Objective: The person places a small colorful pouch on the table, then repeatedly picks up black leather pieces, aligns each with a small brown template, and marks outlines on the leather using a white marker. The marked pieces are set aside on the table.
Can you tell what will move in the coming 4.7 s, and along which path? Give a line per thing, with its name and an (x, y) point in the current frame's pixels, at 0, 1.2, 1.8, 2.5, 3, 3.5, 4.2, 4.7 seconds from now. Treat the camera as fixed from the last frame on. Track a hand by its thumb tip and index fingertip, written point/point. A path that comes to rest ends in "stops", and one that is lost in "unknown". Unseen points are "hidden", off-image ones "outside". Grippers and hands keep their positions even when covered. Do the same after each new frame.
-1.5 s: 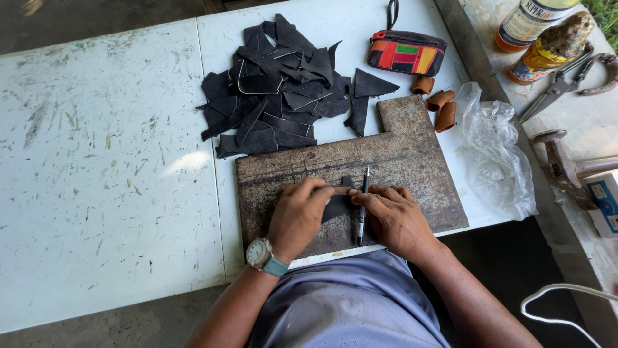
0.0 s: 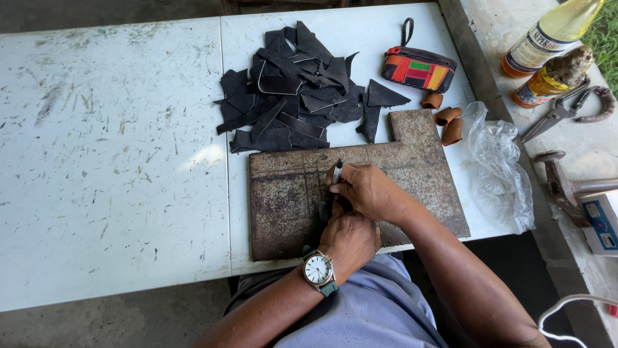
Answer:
white and black marker pen: (337, 173) (354, 164) (357, 167) (348, 168) (376, 179) (384, 179) (383, 207) (369, 192)
black leather piece: (328, 209) (334, 207) (335, 206) (338, 206) (363, 203) (368, 203) (353, 201) (340, 201)
left hand: (375, 230)/(361, 235) (376, 234)/(358, 208) (374, 233)/(354, 201) (379, 236)/(362, 211) (354, 211)/(356, 196) (351, 208)/(356, 197) (343, 194)/(356, 193) (337, 193)/(351, 193)
right hand: (334, 191)/(335, 183) (347, 182)/(347, 175) (351, 183)/(353, 176) (342, 186)/(343, 180) (368, 194)/(369, 186) (373, 193)/(373, 187) (369, 218)/(370, 210) (353, 203)/(352, 199)

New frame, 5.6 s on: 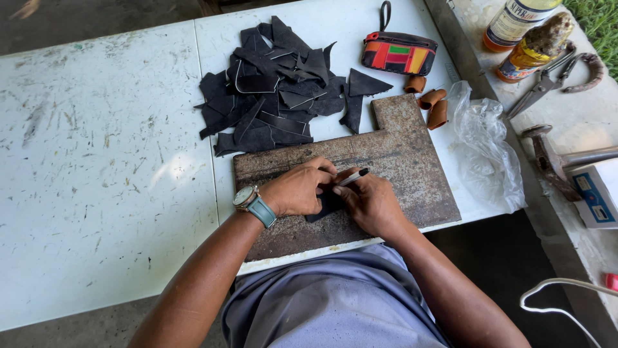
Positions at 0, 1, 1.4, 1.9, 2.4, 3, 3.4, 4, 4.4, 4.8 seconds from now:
white and black marker pen: (351, 179) (350, 178) (379, 175) (359, 178) (365, 176) (374, 172) (406, 149) (416, 157) (414, 164) (424, 170)
black leather piece: (326, 203) (325, 202) (335, 192) (329, 191) (335, 190) (332, 181) (347, 162) (345, 169) (362, 170) (368, 172)
small brown template strip: hidden hidden hidden hidden hidden (322, 163) (321, 139) (319, 148) (354, 150) (357, 147)
left hand: (323, 205)/(335, 188) (319, 205)/(334, 185) (320, 181)/(343, 186) (323, 187)/(337, 182) (327, 191)/(337, 185) (319, 173)/(317, 165) (322, 149)/(324, 140) (320, 155)/(319, 144) (350, 157)/(349, 147) (360, 154)/(360, 145)
right hand: (338, 190)/(339, 182) (340, 192)/(339, 185) (358, 188)/(359, 182) (341, 188)/(340, 184) (351, 189)/(348, 182) (347, 178)/(353, 165) (383, 148)/(376, 145) (386, 159)/(374, 156) (393, 159)/(384, 154) (395, 170)/(397, 156)

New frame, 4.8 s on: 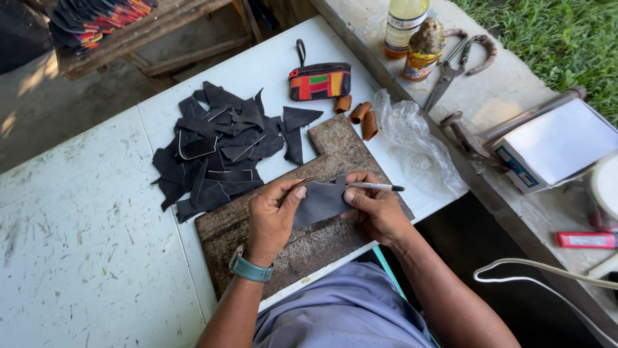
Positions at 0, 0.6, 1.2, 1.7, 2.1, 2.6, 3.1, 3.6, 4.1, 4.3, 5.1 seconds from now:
white and black marker pen: (372, 186) (356, 200) (356, 205) (342, 227) (346, 214) (352, 218) (335, 217) (326, 222) (321, 242) (321, 239) (344, 236)
black leather piece: (321, 202) (319, 226) (319, 228) (311, 231) (319, 226) (319, 228) (307, 230) (311, 233) (304, 231) (302, 232) (312, 231)
small brown template strip: (301, 184) (297, 224) (294, 220) (296, 222) (292, 222) (294, 234) (293, 234) (298, 237) stops
left hand: (304, 189)/(304, 181) (293, 228)/(294, 218) (294, 224)/(295, 217) (293, 228)/(293, 222) (294, 225)/(293, 218) (284, 230)/(291, 222) (282, 232)/(286, 223) (295, 248)/(288, 262) (292, 251)/(270, 268) (280, 238)/(280, 236) (293, 247)/(301, 239)
right hand: (346, 193)/(346, 179) (333, 212)/(334, 198) (347, 235)/(336, 195) (328, 232)/(326, 215) (343, 238)/(333, 204) (346, 233)/(341, 210) (318, 238)/(328, 211) (319, 243)/(318, 213) (327, 247)/(312, 234) (327, 244)/(310, 231) (340, 240)/(335, 229)

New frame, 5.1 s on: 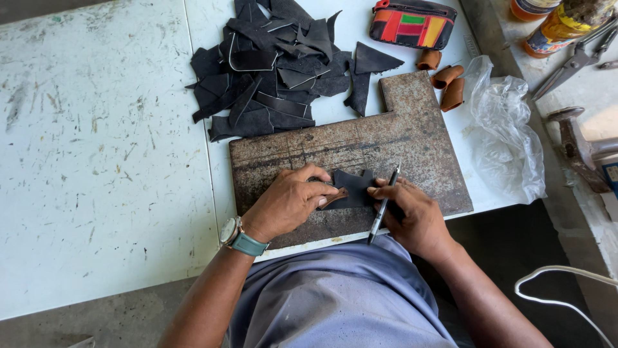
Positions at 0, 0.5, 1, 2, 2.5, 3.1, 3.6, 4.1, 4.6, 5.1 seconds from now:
white and black marker pen: (384, 204) (389, 219) (391, 218) (384, 151) (386, 151) (403, 143) (325, 172) (309, 196) (330, 192) (395, 169)
black leather piece: (351, 189) (350, 190) (352, 189) (354, 191) (356, 191) (349, 195) (337, 205) (343, 203) (334, 188) (343, 196)
small brown template strip: (333, 197) (335, 195) (334, 194) (333, 197) (333, 197) (320, 206) hidden hidden hidden (324, 202)
left hand: (326, 202)/(336, 195) (325, 202)/(338, 196) (327, 198)/(340, 191) (329, 201)/(340, 194) (329, 200)/(333, 190) (351, 229)/(339, 213) (362, 234)/(351, 225) (365, 233)/(356, 227) (371, 221)/(368, 225) (314, 197)/(340, 196)
right hand: (378, 207)/(377, 195) (388, 225)/(382, 212) (384, 221)/(384, 208) (367, 187)/(374, 143) (368, 187)/(377, 142) (383, 153)/(371, 144) (316, 196)/(318, 184) (332, 192)/(312, 189) (338, 194)/(334, 193) (368, 165)/(354, 164)

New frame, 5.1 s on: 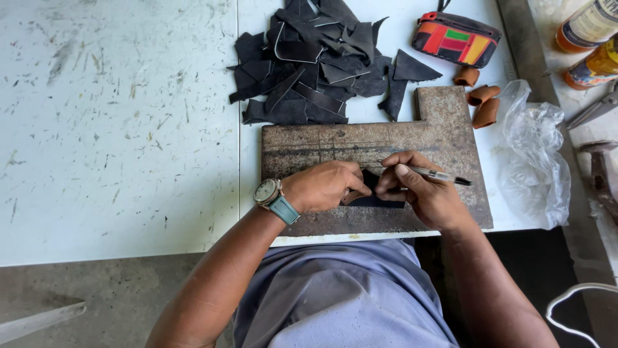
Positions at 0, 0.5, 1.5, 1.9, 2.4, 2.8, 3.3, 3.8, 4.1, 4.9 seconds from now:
white and black marker pen: (430, 174) (428, 170) (352, 171) (371, 163) (344, 170) (346, 170) (371, 160) (393, 161) (387, 169) (392, 175)
black leather piece: (372, 193) (376, 194) (356, 205) (353, 194) (352, 193) (352, 193) (352, 192) (369, 189) stops
left hand: (342, 191)/(368, 194) (353, 197)/(367, 195) (379, 232)/(373, 238) (372, 229)/(362, 204) (379, 231)/(370, 234) (378, 232)/(372, 239) (375, 227)/(366, 207) (362, 216)/(358, 197) (355, 205)/(366, 192) (351, 206)/(362, 189)
right hand: (403, 166)/(388, 164) (405, 161)/(390, 157) (341, 190)/(342, 180) (362, 180)/(362, 174) (336, 188)/(344, 187) (339, 190)/(346, 186) (362, 180)/(367, 175) (378, 179)/(383, 169) (375, 183)/(377, 180) (377, 190)/(382, 186)

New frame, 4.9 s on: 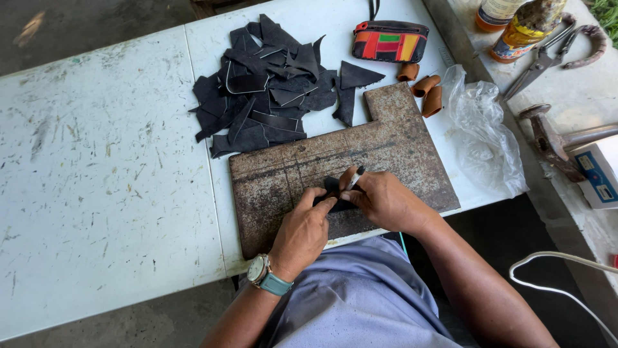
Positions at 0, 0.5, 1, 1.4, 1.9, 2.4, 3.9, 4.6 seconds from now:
white and black marker pen: (354, 179) (353, 176) (358, 178) (353, 179) (336, 209) (330, 210) (350, 179) (341, 186)
black leather piece: (338, 198) (340, 199) (339, 202) (337, 201) (350, 186) (349, 184) (337, 202) (328, 202)
left hand: (324, 216)/(332, 198) (324, 217)/(331, 199) (322, 205)/(334, 200) (316, 208)/(330, 202) (316, 196)/(329, 191) (319, 197)/(330, 192) (317, 199)/(332, 192) (319, 205)/(329, 196)
right hand: (344, 196)/(348, 191) (342, 193)/(342, 184) (342, 192)/(344, 184) (346, 194)/(345, 187) (320, 221)/(318, 214) (322, 220)/(322, 208) (339, 194)/(341, 187) (328, 206)/(327, 200)

